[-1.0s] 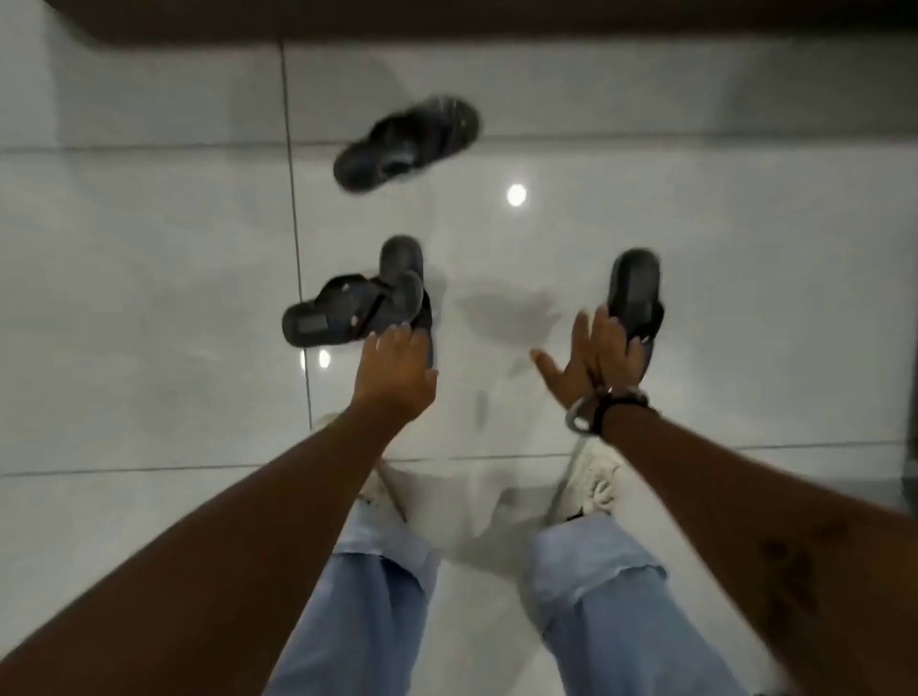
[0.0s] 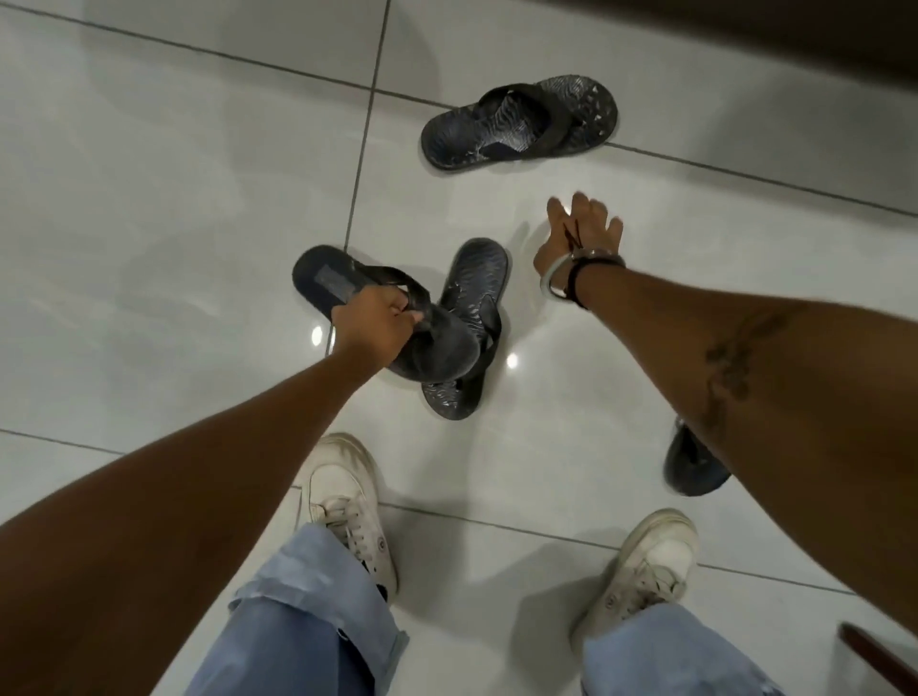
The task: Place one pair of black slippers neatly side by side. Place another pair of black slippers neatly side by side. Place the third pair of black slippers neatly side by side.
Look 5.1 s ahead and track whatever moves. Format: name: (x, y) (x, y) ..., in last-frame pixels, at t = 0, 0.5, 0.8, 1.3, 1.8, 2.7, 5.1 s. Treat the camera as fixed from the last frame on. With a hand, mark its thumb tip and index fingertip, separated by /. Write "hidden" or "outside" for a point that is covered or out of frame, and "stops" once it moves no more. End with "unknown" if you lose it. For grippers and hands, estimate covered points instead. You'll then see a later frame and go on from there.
black slipper with silver strap badge: (387, 314) (517, 310) (619, 359) (640, 362) (681, 367) (757, 293) (757, 293)
black slipper with heel logo: (697, 459) (697, 459) (761, 416) (791, 396) (847, 395) (732, 416) (849, 295)
black patterned flip-flop: (469, 327) (469, 327) (469, 327) (469, 327) (469, 327) (453, 305) (448, 304)
black patterned flip-flop with speckled toe: (519, 123) (519, 123) (519, 123) (519, 123) (519, 123) (532, 151) (501, 300)
left hand: (415, 310)/(402, 330) (541, 355)/(535, 355) (652, 402)/(642, 400) (694, 414)/(681, 409) (722, 379)/(720, 376) (465, 351)/(467, 324) (688, 312)/(668, 266)
right hand: (552, 246)/(560, 200) (662, 403)/(691, 364) (729, 449)/(732, 438) (740, 420)/(724, 416) (755, 405)/(749, 394) (541, 177)/(549, 172) (824, 288)/(851, 279)

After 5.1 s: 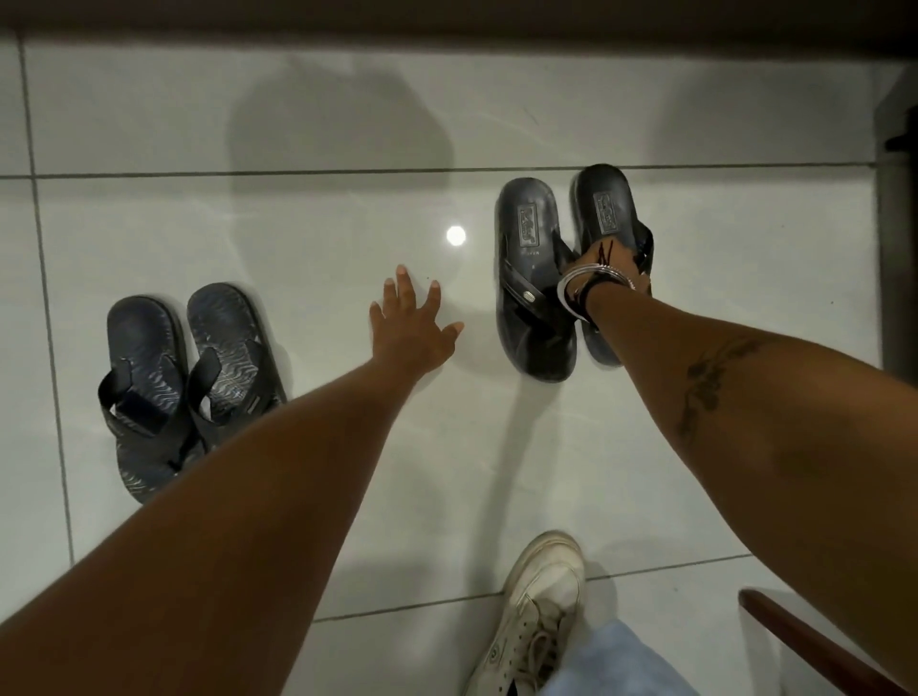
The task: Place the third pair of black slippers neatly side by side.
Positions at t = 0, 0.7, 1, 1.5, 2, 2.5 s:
black patterned flip-flop: (148, 397) (121, 397) (117, 403) (4, 358) outside outside
black patterned flip-flop with speckled toe: (234, 370) (237, 388) (229, 389) (127, 357) (85, 294) (80, 287)
left hand: (459, 323)/(431, 280) (204, 366)/(170, 358) (194, 404)/(177, 418) (69, 357)/(71, 354) (34, 259)/(9, 286) (36, 250)/outside
right hand: (575, 264)/(603, 247) (371, 353)/(386, 305) (293, 392)/(315, 344) (284, 405)/(315, 351) (277, 415)/(312, 351) (274, 416)/(315, 349)

